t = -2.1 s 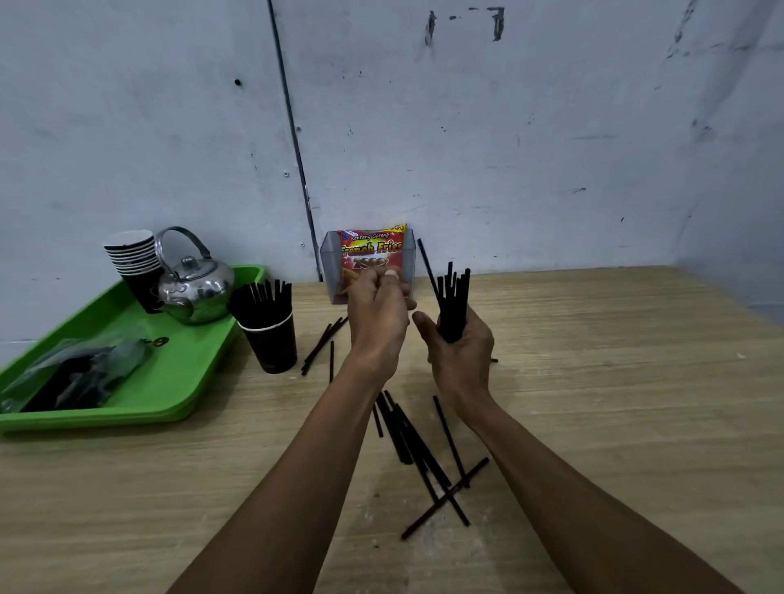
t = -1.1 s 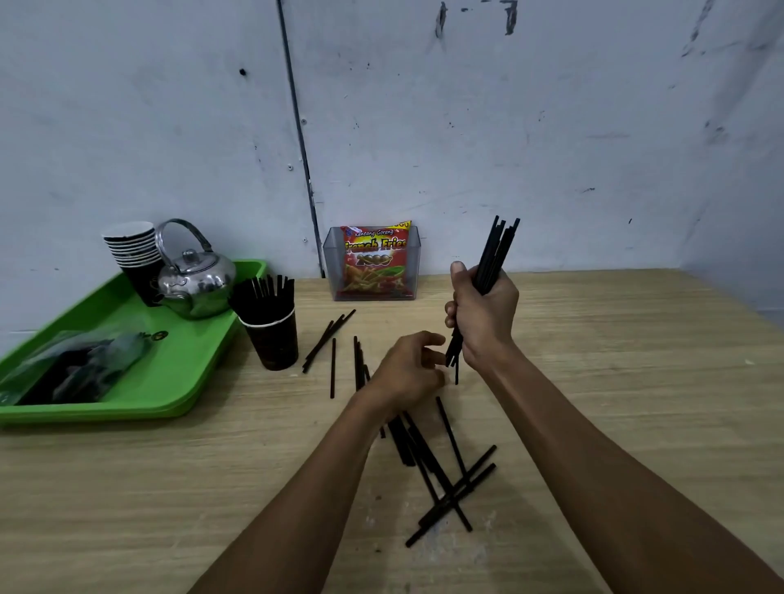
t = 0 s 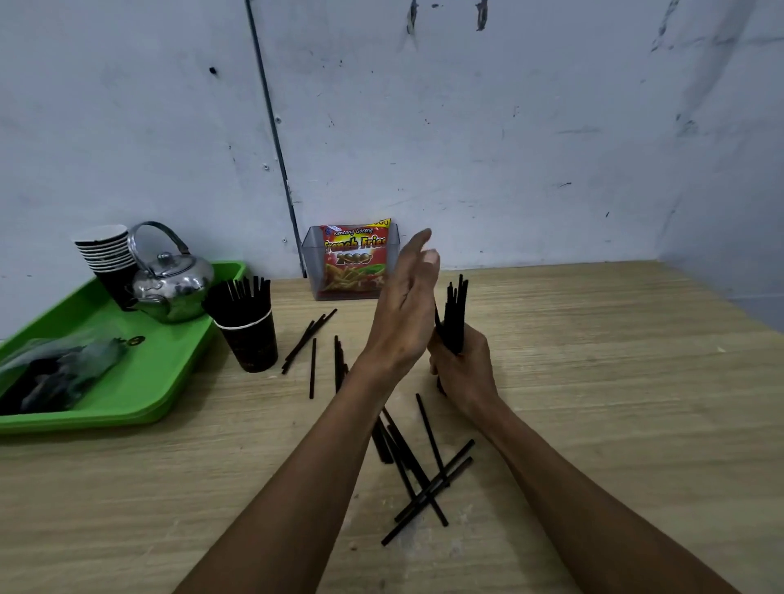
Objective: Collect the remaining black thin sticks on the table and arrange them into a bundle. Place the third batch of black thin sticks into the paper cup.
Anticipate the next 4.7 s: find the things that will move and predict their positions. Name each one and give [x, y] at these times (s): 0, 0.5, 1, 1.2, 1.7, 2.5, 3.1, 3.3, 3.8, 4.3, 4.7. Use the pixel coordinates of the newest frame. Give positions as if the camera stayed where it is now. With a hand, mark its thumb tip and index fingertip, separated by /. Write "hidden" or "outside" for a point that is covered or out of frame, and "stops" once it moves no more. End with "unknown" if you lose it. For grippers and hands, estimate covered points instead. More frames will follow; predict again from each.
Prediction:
bundle of thin black sticks: [452, 328] [452, 339] [454, 347] [457, 323] [451, 335] [391, 302] [233, 246] [236, 248] [238, 269] [250, 282] [246, 285]
left hand: [431, 252]/[434, 229] [439, 261]/[457, 269] [483, 288]/[483, 292] [505, 304]/[490, 252] [486, 325]/[475, 289] [220, 359]/[209, 344] [281, 336]/[228, 311] [279, 331]/[244, 319] stops
right hand: [427, 326]/[433, 348] [425, 335]/[429, 355] [433, 345]/[436, 365] [435, 333]/[432, 351] [435, 339]/[436, 355] [349, 281]/[372, 322] [188, 232]/[210, 261] [187, 242]/[210, 259] [183, 229]/[218, 261] [231, 255]/[217, 264] [220, 212]/[217, 235]

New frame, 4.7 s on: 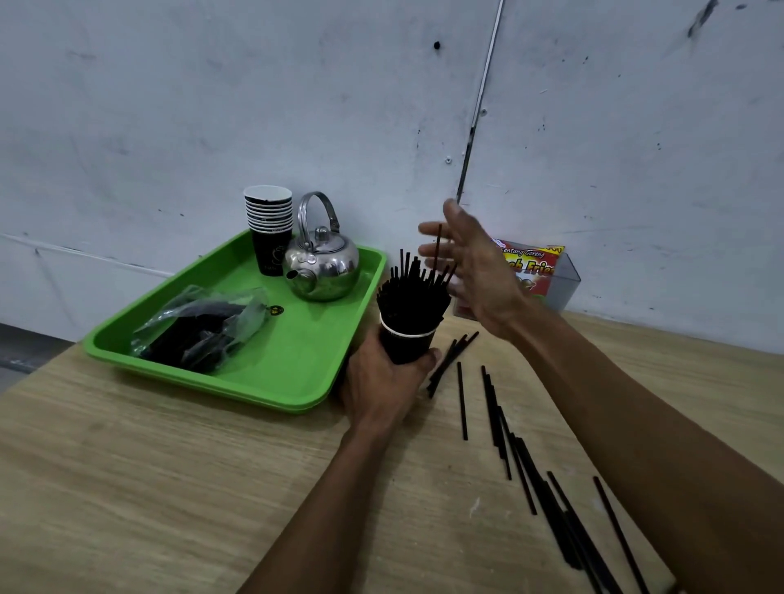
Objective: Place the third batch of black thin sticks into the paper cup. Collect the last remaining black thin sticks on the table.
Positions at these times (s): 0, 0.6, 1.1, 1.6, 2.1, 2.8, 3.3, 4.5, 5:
bunch of loose thin black sticks: [540, 490] [540, 490] [540, 490] [540, 490] [540, 490] [497, 477] [504, 471] [552, 506] [526, 491]
left hand: [444, 350]/[403, 328] [439, 353]/[404, 330] [438, 353]/[402, 329] [440, 354]/[394, 325] [416, 381]/[374, 364] [488, 365]/[471, 348] [508, 406]/[488, 416] [610, 498]/[592, 477] [595, 534]/[568, 442]
right hand: [446, 209]/[412, 229] [362, 244]/[361, 250] [362, 260]/[386, 278] [382, 228]/[384, 247] [526, 344]/[515, 339] [658, 485]/[631, 456] [669, 487]/[632, 456] [632, 524]/[616, 507] [693, 517]/[685, 483]

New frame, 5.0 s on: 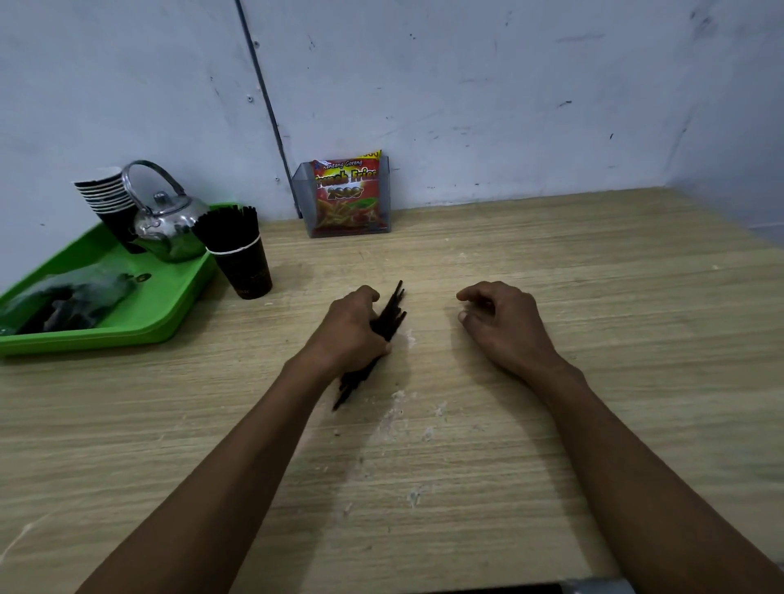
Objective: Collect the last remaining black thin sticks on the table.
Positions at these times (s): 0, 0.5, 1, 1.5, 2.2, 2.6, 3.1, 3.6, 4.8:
bunch of loose thin black sticks: [371, 345] [374, 327] [371, 334] [373, 316] [369, 315] [358, 318] [371, 264] [315, 234] [337, 261]
left hand: [394, 347]/[377, 295] [383, 325]/[375, 319] [413, 321]/[380, 308] [383, 324]/[378, 306] [378, 314]/[382, 305] [377, 309]/[376, 303] [367, 282]/[370, 268] [320, 223]/[325, 226] [331, 243]/[329, 245]
right hand: [462, 314]/[457, 294] [457, 321]/[454, 300] [454, 321]/[453, 298] [454, 323]/[454, 298] [453, 325]/[452, 298] [454, 327]/[452, 300] [454, 327]/[453, 302] [452, 323]/[449, 299] [280, 187]/[242, 169]

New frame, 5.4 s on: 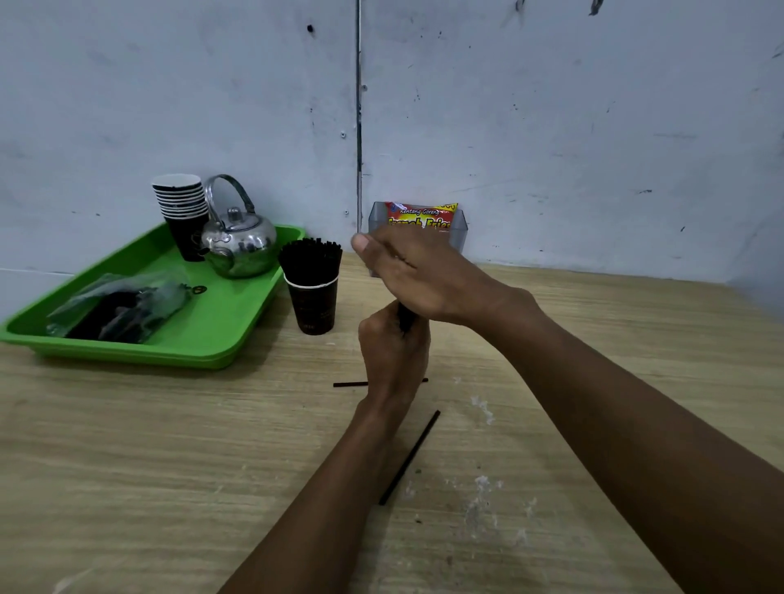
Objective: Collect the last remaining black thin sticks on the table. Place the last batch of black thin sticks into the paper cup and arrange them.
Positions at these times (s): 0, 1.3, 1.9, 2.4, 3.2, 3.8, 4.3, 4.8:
bunch of loose thin black sticks: [404, 321] [377, 309] [379, 368] [404, 411] [387, 356] [246, 216] [262, 224] [299, 241]
left hand: [415, 308]/[414, 339] [397, 283]/[404, 300] [383, 373]/[383, 359] [439, 434]/[408, 423] [401, 346]/[418, 352] [257, 156]/[258, 202] [260, 171]/[260, 204] [332, 220]/[319, 242]
right hand: [353, 232]/[379, 276] [459, 325]/[453, 295] [483, 388]/[469, 365] [498, 391]/[480, 368] [500, 393]/[484, 372] [356, 337]/[367, 301] [293, 316]/[320, 268] [298, 310]/[318, 281]

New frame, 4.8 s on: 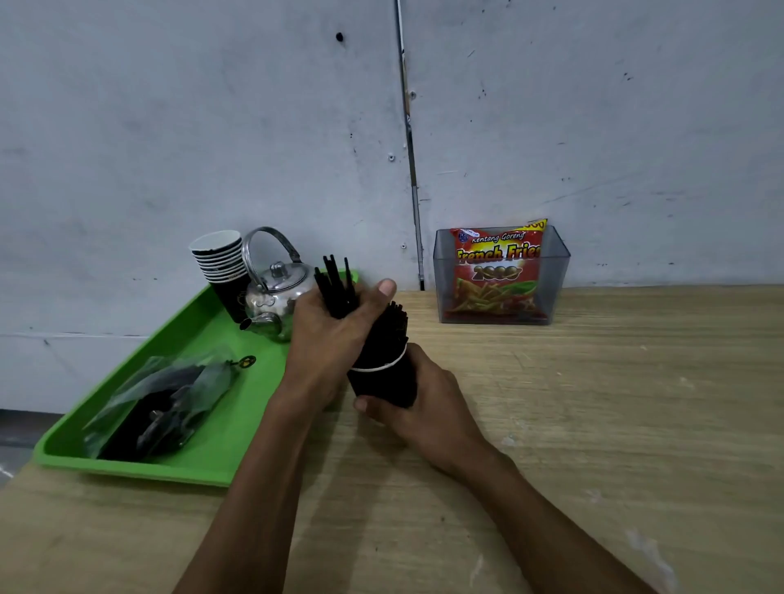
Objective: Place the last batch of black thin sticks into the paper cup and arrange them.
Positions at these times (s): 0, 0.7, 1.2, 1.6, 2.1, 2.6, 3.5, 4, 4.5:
bunch of loose thin black sticks: [349, 312] [330, 315] [335, 321] [358, 326] hidden hidden hidden hidden hidden
black paper cup with white rim: [385, 377] [383, 377] [381, 377] [382, 377] [384, 378] [384, 378] [378, 381] [374, 376] [390, 320]
left hand: [389, 280]/[375, 309] [366, 405]/[357, 279] [295, 217]/[342, 212] [376, 312]/[375, 271] [373, 293]/[375, 303] [378, 281]/[385, 290] [364, 283]/[335, 252] [409, 397]/[334, 346] [413, 331]/[370, 310]
right hand: [357, 400]/[379, 352] [356, 400]/[379, 349] [357, 400]/[377, 353] [355, 398]/[375, 349] [356, 400]/[378, 354] [358, 399]/[379, 354] [371, 432]/[394, 334] [473, 440]/[469, 383] [467, 436]/[464, 410]

